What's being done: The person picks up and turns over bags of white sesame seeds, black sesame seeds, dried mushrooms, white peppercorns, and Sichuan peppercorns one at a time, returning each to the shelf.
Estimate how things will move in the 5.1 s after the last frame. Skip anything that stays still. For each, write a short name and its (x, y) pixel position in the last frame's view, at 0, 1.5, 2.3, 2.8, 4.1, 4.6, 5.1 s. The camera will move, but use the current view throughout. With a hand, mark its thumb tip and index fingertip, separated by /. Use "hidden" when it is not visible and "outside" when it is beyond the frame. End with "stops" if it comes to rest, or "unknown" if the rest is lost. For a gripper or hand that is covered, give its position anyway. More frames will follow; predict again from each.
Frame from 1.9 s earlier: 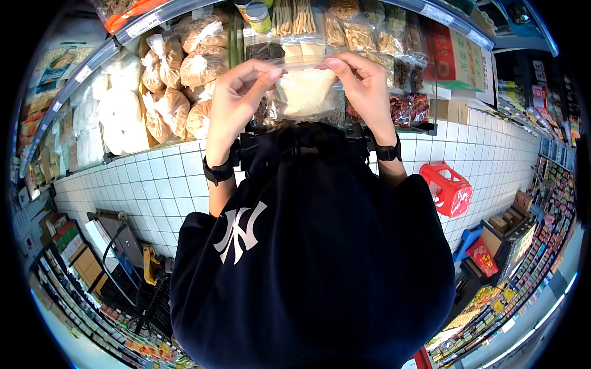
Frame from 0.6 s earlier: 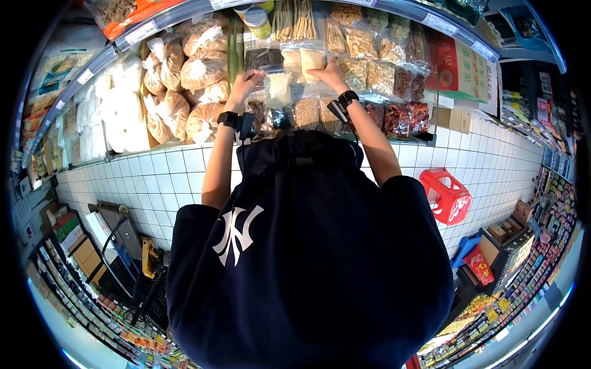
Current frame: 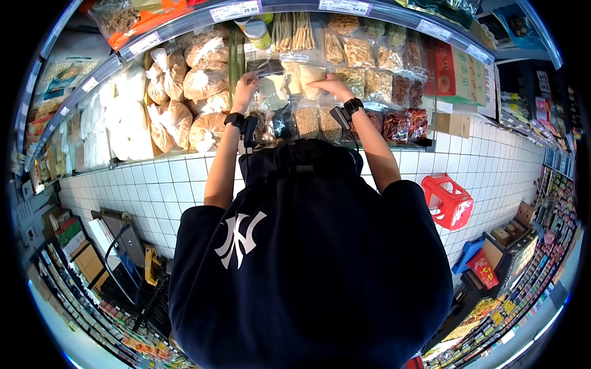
clear bag of white sesame seeds: (273, 89) (252, 120) stops
clear bag of white sesame seeds: (312, 79) (293, 92) (291, 119) (279, 134) (274, 119) (288, 101) (273, 107)
left hand: (257, 76)/(256, 71) (264, 65)/(266, 60) (264, 93)/(264, 83) (260, 104)/(257, 95) (254, 81)/(258, 82) (246, 75)/(237, 70) (236, 74)/(241, 79)
right hand: (307, 82)/(312, 76) (317, 66)/(313, 52) (324, 81)/(323, 75) (300, 104)/(297, 96) (287, 86)/(288, 81) (323, 72)/(325, 65) (298, 83)/(297, 74)

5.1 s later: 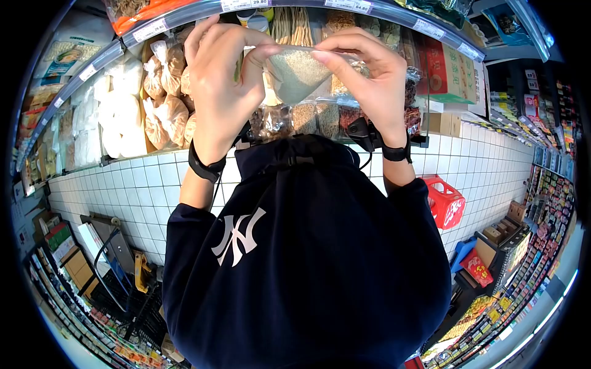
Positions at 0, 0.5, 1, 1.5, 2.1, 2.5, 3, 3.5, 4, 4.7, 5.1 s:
clear bag of white sesame seeds: (270, 89) (270, 89) (270, 89) (272, 85) (272, 85) (278, 76) (311, 71) hidden hidden hidden hidden
clear bag of white sesame seeds: (297, 74) (298, 76) (303, 67) (320, 72) stops
left hand: (263, 41)/(269, 45) (276, 47)/(275, 49) (279, 36)/(279, 37) (276, 77)/(254, 64) (268, 78)/(256, 74) (273, 73)/(270, 76) (307, 66)/(307, 66) (302, 67)/(302, 64) (292, 67)/(279, 63) (291, 79)/(282, 80) (285, 77)/(282, 78)
right hand: (322, 53)/(321, 46) (319, 53)/(317, 48) (310, 55)/(309, 45) (322, 57)/(328, 60) (317, 59)/(326, 65) (315, 64)/(323, 72) (327, 56)/(333, 61) (320, 80)/(330, 77) (326, 83)/(337, 76) (310, 182)/(319, 177) (338, 210)/(347, 211)

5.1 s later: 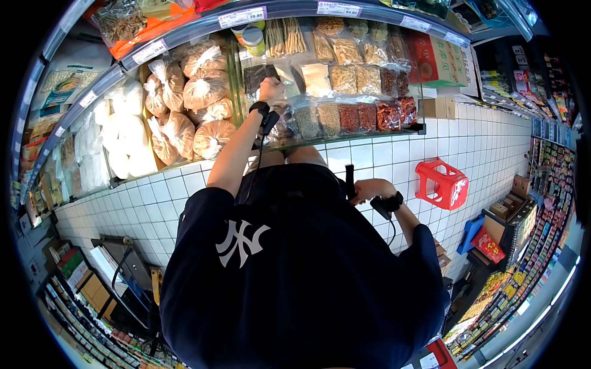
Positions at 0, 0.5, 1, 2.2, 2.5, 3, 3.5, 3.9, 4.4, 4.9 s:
clear bag of white sesame seeds: (286, 80) (275, 88) (270, 122) (251, 150) (255, 156) (252, 160) (250, 149) (268, 133) (271, 125) (269, 120)
left hand: (284, 83)/(281, 84) (269, 93)/(263, 95) (250, 133)/(245, 133) (242, 141)/(242, 139) (245, 145)/(246, 146) (236, 151)/(237, 151) (191, 161)/(181, 148) unknown
right hand: (350, 202)/(358, 202) (322, 116)/(328, 117) (289, 102)/(288, 97) (258, 136)/(257, 135) (259, 144)/(258, 140) (259, 149)/(260, 145) (259, 146)/(260, 142) (279, 128)/(278, 125) (283, 124)/(286, 123) (283, 116)/(284, 113)

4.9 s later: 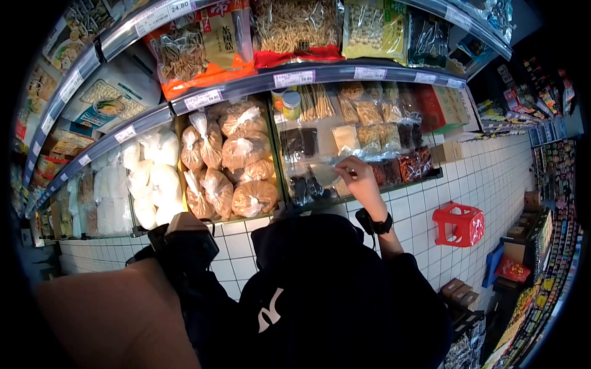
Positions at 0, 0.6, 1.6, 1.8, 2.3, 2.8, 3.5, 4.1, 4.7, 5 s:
clear bag of white sesame seeds: (323, 173) (333, 172) (342, 169) (345, 167) (348, 162) (352, 167) (353, 156) (335, 172) stops
right hand: (339, 168)/(340, 166) (347, 166)/(348, 164) (353, 164)/(354, 162) (356, 162)/(357, 162) (361, 155)/(361, 154) (365, 158)/(365, 156) (367, 148)/(368, 144) (349, 151)/(348, 147) (342, 158)/(339, 156) (342, 160)/(342, 159)

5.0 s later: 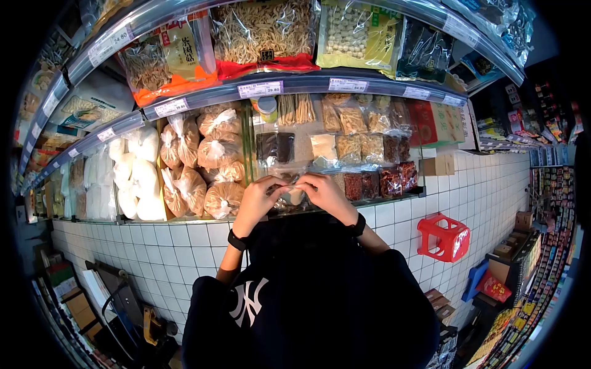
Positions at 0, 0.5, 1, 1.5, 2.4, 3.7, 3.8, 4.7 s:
clear bag of white sesame seeds: (293, 195) (303, 183) (311, 163) (311, 162) (313, 160) hidden hidden hidden
clear bag of black sesame seeds: (268, 147) (268, 147) (268, 147) (268, 147) (271, 147) (315, 164) (319, 166) (327, 181)
left hand: (284, 186)/(283, 182) (288, 169)/(288, 169) (285, 158)/(277, 151) (292, 148)/(277, 127) (283, 139)/(265, 124) (299, 155)/(301, 139) (298, 157)/(302, 142) (304, 166)/(313, 154)
right hand: (300, 183)/(301, 181) (305, 181)/(306, 174) (313, 158)/(313, 154) (309, 159)/(319, 156) (319, 164)/(326, 166) (330, 158)/(331, 155) (336, 159)/(336, 155) (354, 160)/(345, 155)

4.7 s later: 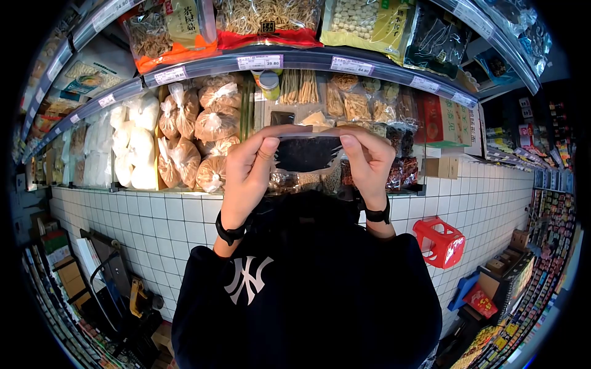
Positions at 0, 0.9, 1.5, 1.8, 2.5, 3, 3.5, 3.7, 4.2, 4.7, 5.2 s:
clear bag of black sesame seeds: (307, 153) (301, 149) (303, 152) (297, 155) (308, 154) (321, 152) (317, 152) (318, 152) (287, 131) (269, 126) (267, 123)
clear bag of black sesame seeds: (282, 119) (282, 119) (282, 119) (282, 119) (282, 119) (281, 125) (278, 125) (275, 124) (230, 126) (219, 152) (239, 142)
left hand: (281, 131)/(296, 122) (275, 138)/(275, 136) (283, 140)/(278, 142) (281, 154)/(279, 152) (283, 142)/(282, 137) (282, 130)/(265, 126) (281, 131)/(272, 128) (276, 129)/(268, 125) (235, 133)/(227, 128) (225, 157)/(216, 155) (241, 153)/(234, 149)
right hand: (341, 134)/(333, 128) (325, 142)/(323, 134) (321, 140)/(324, 138) (316, 152)/(317, 149) (314, 154)/(323, 152) (325, 146)/(336, 151) (322, 146)/(335, 151) (323, 146)/(329, 151) (291, 124)/(298, 126) (274, 117)/(277, 117) (272, 125)/(275, 126)

